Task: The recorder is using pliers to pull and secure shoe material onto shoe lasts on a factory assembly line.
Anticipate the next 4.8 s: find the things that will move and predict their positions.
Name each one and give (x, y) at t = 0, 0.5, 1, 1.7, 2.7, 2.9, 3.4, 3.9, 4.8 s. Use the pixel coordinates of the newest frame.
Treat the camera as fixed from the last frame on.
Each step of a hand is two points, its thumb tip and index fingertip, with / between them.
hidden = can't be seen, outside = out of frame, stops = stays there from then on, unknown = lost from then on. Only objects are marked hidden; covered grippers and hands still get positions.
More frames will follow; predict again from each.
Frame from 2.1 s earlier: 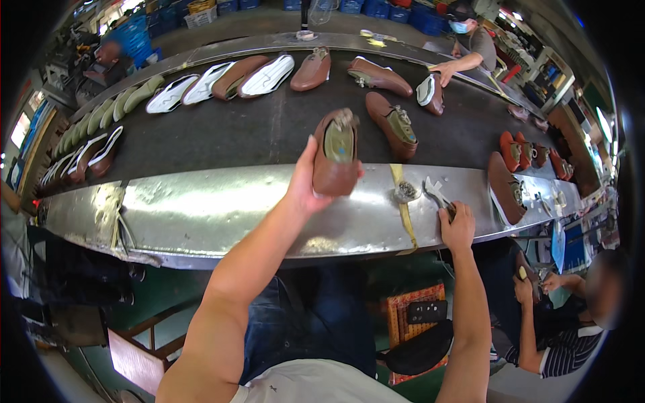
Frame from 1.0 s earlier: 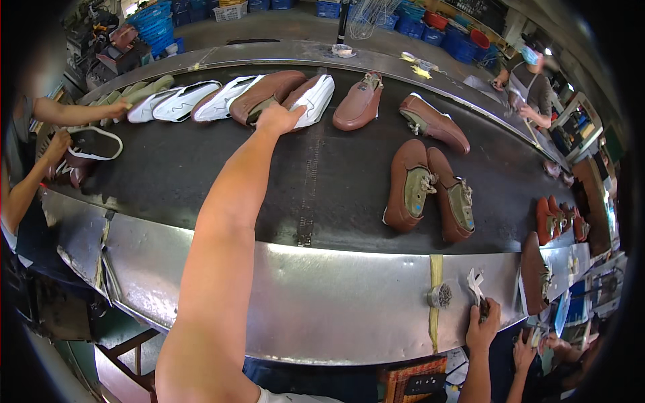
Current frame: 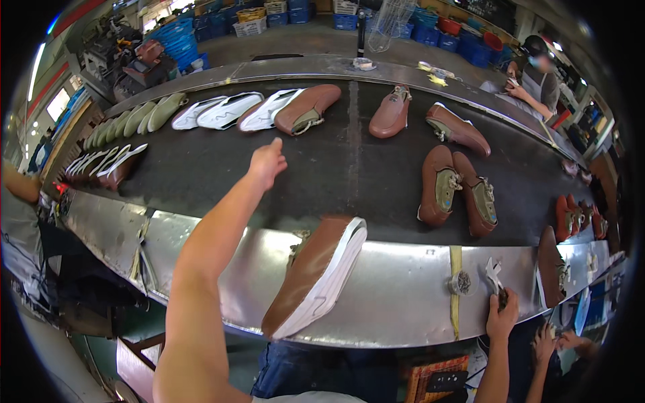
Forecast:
brown leather shoe on a green last: (306, 109) (325, 109) (258, 141) outside outside outside outside outside outside
metal lasting pliers: (497, 283) (496, 287) (444, 348) outside outside outside outside outside outside
left hand: (277, 138)/(276, 147) (307, 104)/(304, 112) (214, 157)/(239, 149) (180, 396)/(193, 369) outside/(303, 393) outside/(302, 390) (290, 398)/(295, 374) (298, 396)/(302, 376) outside
right hand: (495, 299)/(505, 291) (495, 306)/(505, 298) (418, 344)/(432, 324) outside outside outside outside outside/(325, 402) outside

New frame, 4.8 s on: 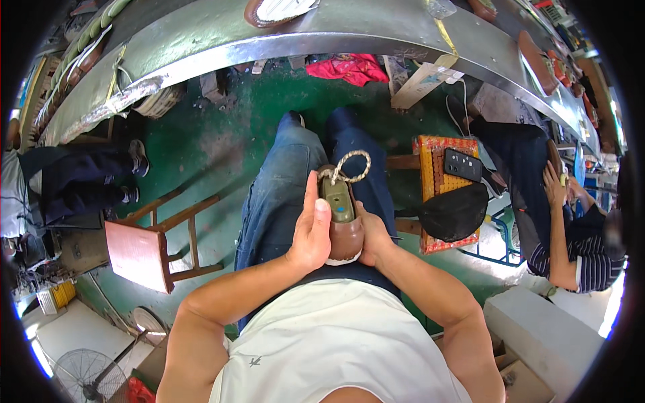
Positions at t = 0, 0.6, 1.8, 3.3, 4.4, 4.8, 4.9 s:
brown leather shoe on a green last: (340, 217) (351, 196) (340, 161) (347, 188) stops
metal lasting pliers: (351, 211) (355, 244) (356, 244) (363, 203) (374, 180) (362, 214) (351, 215)
left hand: (322, 202)/(312, 175) (349, 218)/(354, 167) (343, 171)/(334, 128) (323, 183)/(327, 179) (329, 208)/(322, 184) (334, 221)/(323, 181) (330, 228)/(324, 181)
right hand: (356, 203)/(335, 205) (364, 180)/(347, 199) (368, 263)/(375, 235) (376, 223)/(379, 197) (377, 198)/(382, 197) (362, 225)/(367, 220) (361, 227)/(366, 220)

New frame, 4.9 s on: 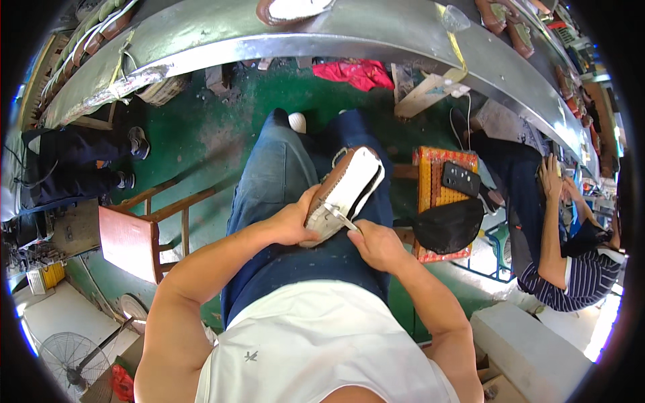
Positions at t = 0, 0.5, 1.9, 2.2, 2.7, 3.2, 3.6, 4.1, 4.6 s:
brown leather shoe on a green last: (343, 195) (354, 170) (341, 195) (344, 193) (349, 196) (349, 193) (348, 194) (348, 193) (345, 198)
metal lasting pliers: (344, 220) (398, 219) (366, 198) (368, 201) (375, 213) (386, 197) (369, 174) (360, 197) (353, 213)
left hand: (321, 231)/(319, 183) (371, 179)/(364, 116) (341, 198)/(331, 167) (337, 197)/(329, 164) (343, 200)/(353, 174) (344, 199)/(355, 172) (342, 199)/(355, 174) (343, 204)/(325, 172) (338, 220)/(319, 181)
right hand: (353, 233)/(358, 226) (395, 230)/(388, 230) (378, 217)/(380, 196) (364, 217)/(367, 219) (380, 221)/(365, 223) (395, 216)/(383, 217) (378, 181)/(378, 196) (365, 211)/(376, 213) (359, 231)/(369, 231)

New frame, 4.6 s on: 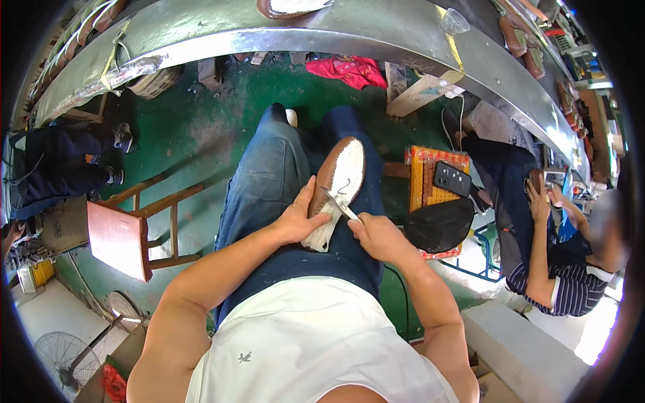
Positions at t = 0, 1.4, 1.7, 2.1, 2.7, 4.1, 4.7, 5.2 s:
brown leather shoe on a green last: (293, 7) (293, 7) (293, 7) (293, 7) (293, 7) (268, 177) (272, 171) (277, 168)
brown leather shoe on a green last: (336, 193) (275, 157) (256, 134) (233, 3) outside outside stops
metal lasting pliers: (344, 209) (371, 212) (371, 205) (370, 199) (375, 177) (312, 190) (296, 148) (298, 143)
left hand: (328, 216)/(309, 177) (236, 137)/(281, 131) (209, 131)/(263, 118) outside outside (263, 159)/(262, 119) (259, 138)/(257, 116) (259, 138)/(253, 115)
right hand: (350, 227)/(359, 228) (372, 213)/(368, 226) (373, 209)/(368, 222) (375, 203)/(368, 218) (380, 179)/(372, 196) (316, 226)/(307, 211) (305, 166)/(311, 159) (301, 157)/(304, 147)

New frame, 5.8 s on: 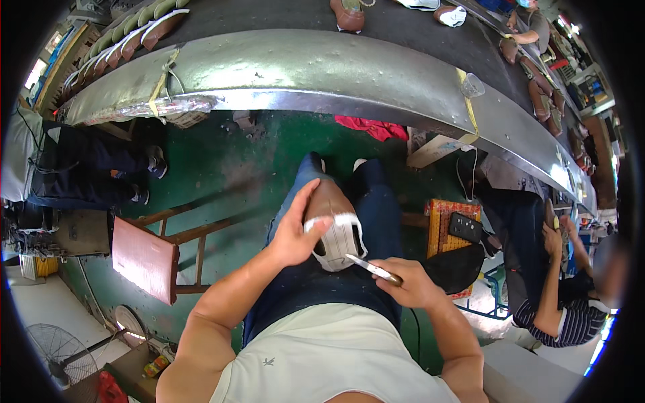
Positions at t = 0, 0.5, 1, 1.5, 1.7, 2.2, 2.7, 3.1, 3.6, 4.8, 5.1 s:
brown leather shoe on a green last: (334, 224) (351, 282) (357, 251) (353, 230) (349, 236) (362, 237) (360, 234) (365, 235) (360, 236) stops
metal lasting pliers: (374, 269) (408, 295) (393, 201) (409, 223) (385, 249) (370, 256) (370, 261) (388, 245) (381, 222) (384, 257) (385, 247)
left hand: (329, 224)/(318, 185) (353, 300)/(356, 270) (358, 272)/(353, 229) (351, 214)/(346, 211) (342, 230)/(350, 222) (338, 265)/(342, 227) (340, 232)/(340, 226) (357, 248)/(367, 226) (351, 249)/(351, 224) (349, 240)/(347, 236) (351, 238)/(352, 229)
right hand: (379, 279)/(376, 262) (369, 280)/(384, 263) (379, 222)/(374, 212) (397, 233)/(397, 231) (382, 267)/(385, 259) (387, 273)/(385, 251) (386, 280)/(386, 258) (395, 265)/(399, 259) (388, 241)/(394, 238) (391, 282)/(390, 265) (396, 268)/(401, 261)

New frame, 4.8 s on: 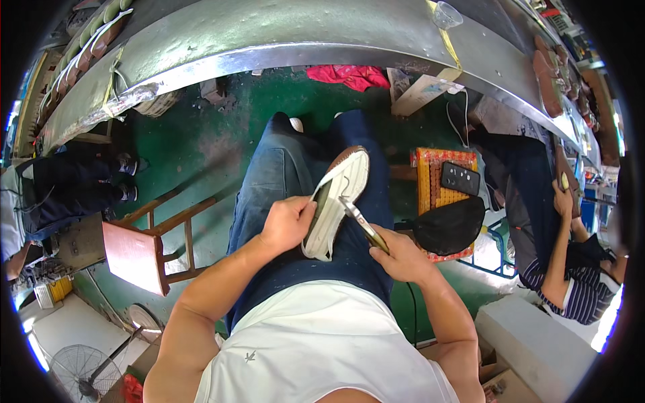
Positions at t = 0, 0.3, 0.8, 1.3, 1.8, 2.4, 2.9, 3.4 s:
metal lasting pliers: (363, 223) (362, 211) (351, 213) (351, 205) (382, 210) (371, 186) (358, 205) (374, 209)
left hand: (319, 208)/(318, 203) (320, 205)/(321, 194) (329, 200)/(323, 173) (330, 203)/(332, 170) (334, 202)/(345, 179) (332, 201)/(336, 172) (331, 199)/(324, 170) (342, 195)/(336, 173)
right hand: (373, 250)/(372, 231) (376, 235)/(382, 225) (357, 231)/(360, 220) (344, 224)/(346, 225) (383, 223)/(375, 225) (373, 197)/(378, 211) (368, 222)/(375, 215) (381, 220)/(384, 235)

